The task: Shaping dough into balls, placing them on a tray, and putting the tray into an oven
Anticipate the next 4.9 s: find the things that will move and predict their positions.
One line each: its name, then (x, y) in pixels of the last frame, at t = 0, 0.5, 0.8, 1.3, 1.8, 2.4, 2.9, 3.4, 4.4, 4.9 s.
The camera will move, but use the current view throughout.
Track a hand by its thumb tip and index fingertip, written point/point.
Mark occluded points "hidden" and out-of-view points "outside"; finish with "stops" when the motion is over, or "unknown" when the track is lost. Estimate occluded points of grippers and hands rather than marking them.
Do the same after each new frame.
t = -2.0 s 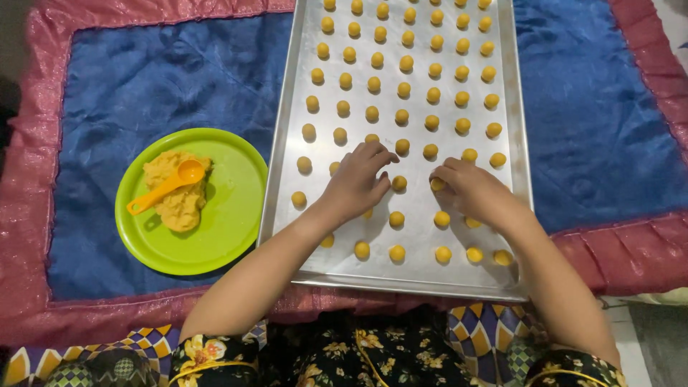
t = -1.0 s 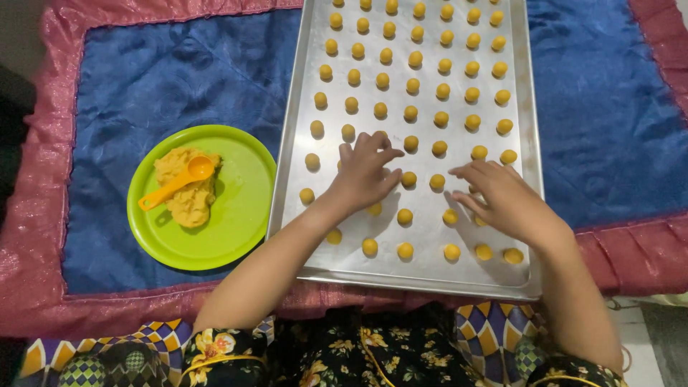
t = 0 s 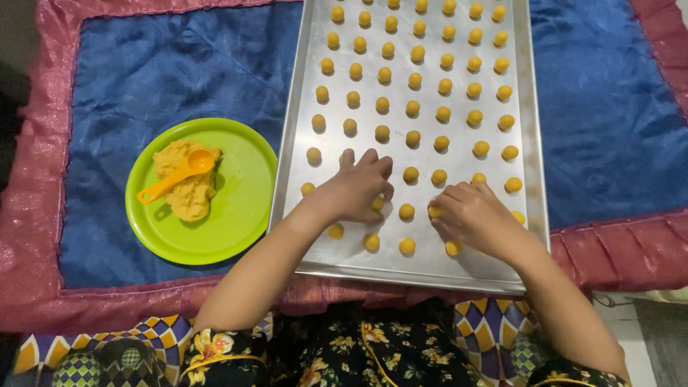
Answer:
yellow dough ball: (453, 247) (453, 247) (453, 247) (447, 244) (436, 243) stops
left hand: (375, 217)/(383, 203) (407, 245)/(411, 223) (403, 250)/(409, 235) (390, 249)/(398, 233) (391, 241)/(396, 231) (403, 244)/(411, 220) (411, 258)/(416, 220) (426, 236)/(421, 203) (432, 172)/(440, 162) (409, 184)/(423, 173)
right hand: (435, 222)/(437, 210) (437, 228)/(436, 203) (451, 262)/(450, 238) (446, 253)/(448, 242) (437, 262)/(444, 246) (480, 161)/(480, 142) (473, 159)/(473, 142) (489, 179)/(482, 161) (476, 160)/(481, 135) (479, 192)/(478, 175)

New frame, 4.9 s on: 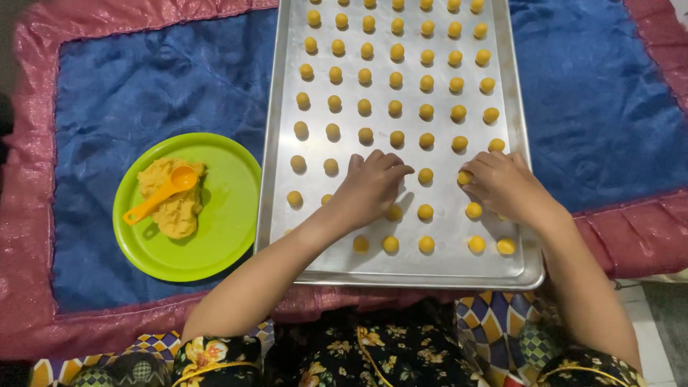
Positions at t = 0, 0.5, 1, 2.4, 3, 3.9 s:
yellow dough ball: (473, 211) (473, 211) (466, 214) (456, 212) stops
yellow dough ball: (476, 245) (476, 245) (476, 245) (464, 244) (454, 246) (456, 245)
left hand: (393, 187)/(406, 175) (396, 189)/(406, 177) (396, 190)/(409, 177) (412, 232)/(441, 215) (412, 254)/(422, 235) (421, 266)/(433, 225)
right hand: (466, 188)/(464, 171) (460, 193)/(460, 169) (463, 224)/(466, 214) (461, 256)/(463, 241) (449, 261)/(452, 238) (485, 190)/(485, 174)

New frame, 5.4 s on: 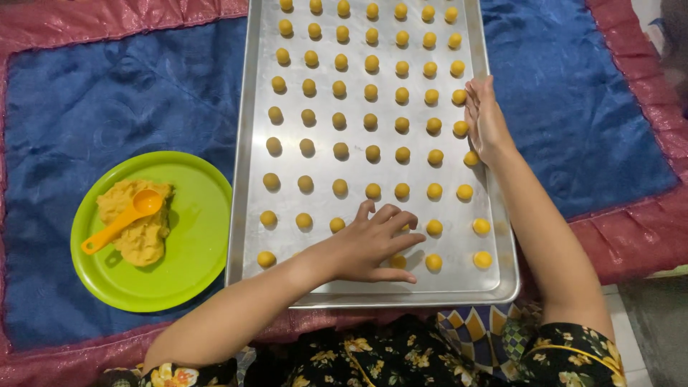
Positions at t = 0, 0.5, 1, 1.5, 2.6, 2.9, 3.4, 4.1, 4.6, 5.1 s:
metal baking tray: (370, 118) (370, 118) (370, 118) (370, 118) (370, 118) (370, 118) (370, 118) (360, 128) (373, 132) (361, 139)
yellow dough ball: (483, 259) (483, 259) (483, 259) (483, 259) (480, 262) (465, 265) (482, 255) stops
left hand: (415, 282)/(419, 240) (417, 284)/(420, 243) (420, 283)/(420, 240) (410, 250)/(421, 221) (384, 226)/(411, 202) (357, 198)/(378, 161) (290, 237)/(298, 228) (239, 235)/(236, 231) (238, 222)/(223, 218) (220, 220)/(228, 220)
right hand: (494, 76)/(472, 81) (517, 118)/(493, 114) (508, 123)/(493, 114) (479, 239)/(482, 224) (478, 273)/(481, 258) (465, 274)/(469, 260) (500, 238)/(505, 218) (506, 216)/(513, 185) (533, 199)/(533, 174) (532, 198)/(531, 173)

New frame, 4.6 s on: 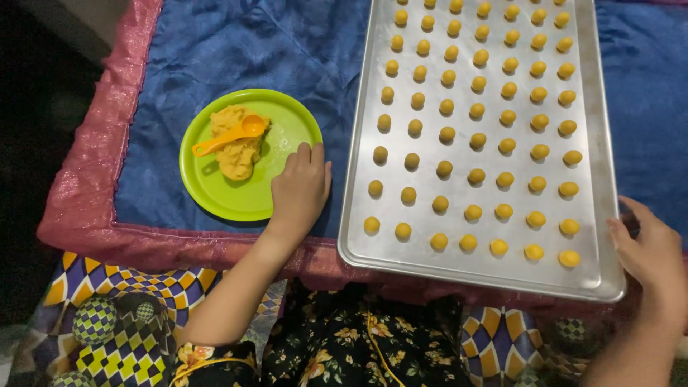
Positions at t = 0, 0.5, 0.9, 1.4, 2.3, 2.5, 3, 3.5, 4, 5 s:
metal baking tray: (477, 110) (478, 103) (478, 103) (478, 103) (484, 80) (492, 80) (488, 83) (488, 83) (487, 86) (493, 80)
green plate with dough and spoon: (252, 155) (250, 153) (271, 141) (288, 138) stops
left hand: (328, 164)/(318, 156) (308, 163)/(315, 164) (326, 161)/(331, 165) (357, 127)/(348, 132) (365, 115)/(349, 115) (366, 117)/(348, 119) (356, 119)/(346, 124) stops
right hand: (613, 223)/(618, 199) (613, 221)/(616, 197) (608, 210)/(613, 187) (623, 201)/(625, 186) (603, 160)/(605, 164) (602, 161)/(602, 164) (585, 168)/(588, 169) stops

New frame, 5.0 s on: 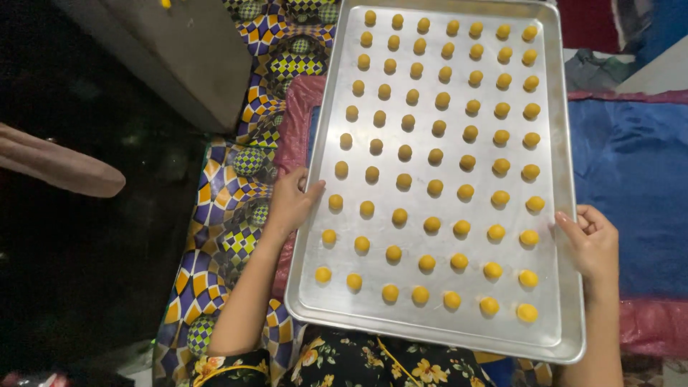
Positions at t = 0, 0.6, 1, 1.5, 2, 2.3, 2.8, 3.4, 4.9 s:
left hand: (322, 182)/(310, 191) (322, 182)/(315, 186) (322, 181)/(315, 187) (322, 182)/(309, 190) (323, 185)/(315, 190) (324, 184)/(312, 191) (325, 185)/(318, 190) (326, 183)/(318, 188) (323, 176)/(316, 178)

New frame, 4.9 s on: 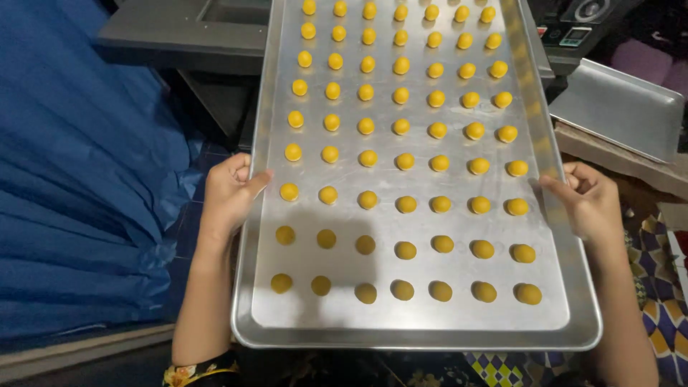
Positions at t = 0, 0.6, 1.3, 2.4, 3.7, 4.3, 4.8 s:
metal baking tray: (403, 123) (397, 138) (398, 140) (401, 77) (389, 19) stops
steel oven door with window: (220, 24) (220, 24) (220, 24) (220, 24) (308, 193) (311, 201) (315, 179)
left hand: (271, 173)/(263, 177) (262, 163)/(240, 177) (265, 162)/(235, 179) (351, 209)/(349, 210) (305, 297)/(328, 292) (307, 296)/(315, 274) (339, 270)/(330, 245)
right hand: (542, 178)/(554, 186) (544, 176)/(557, 184) (542, 175)/(555, 188) (462, 214)/(468, 211) (436, 309)/(419, 311) (445, 324)/(445, 324) (541, 260)/(541, 234)

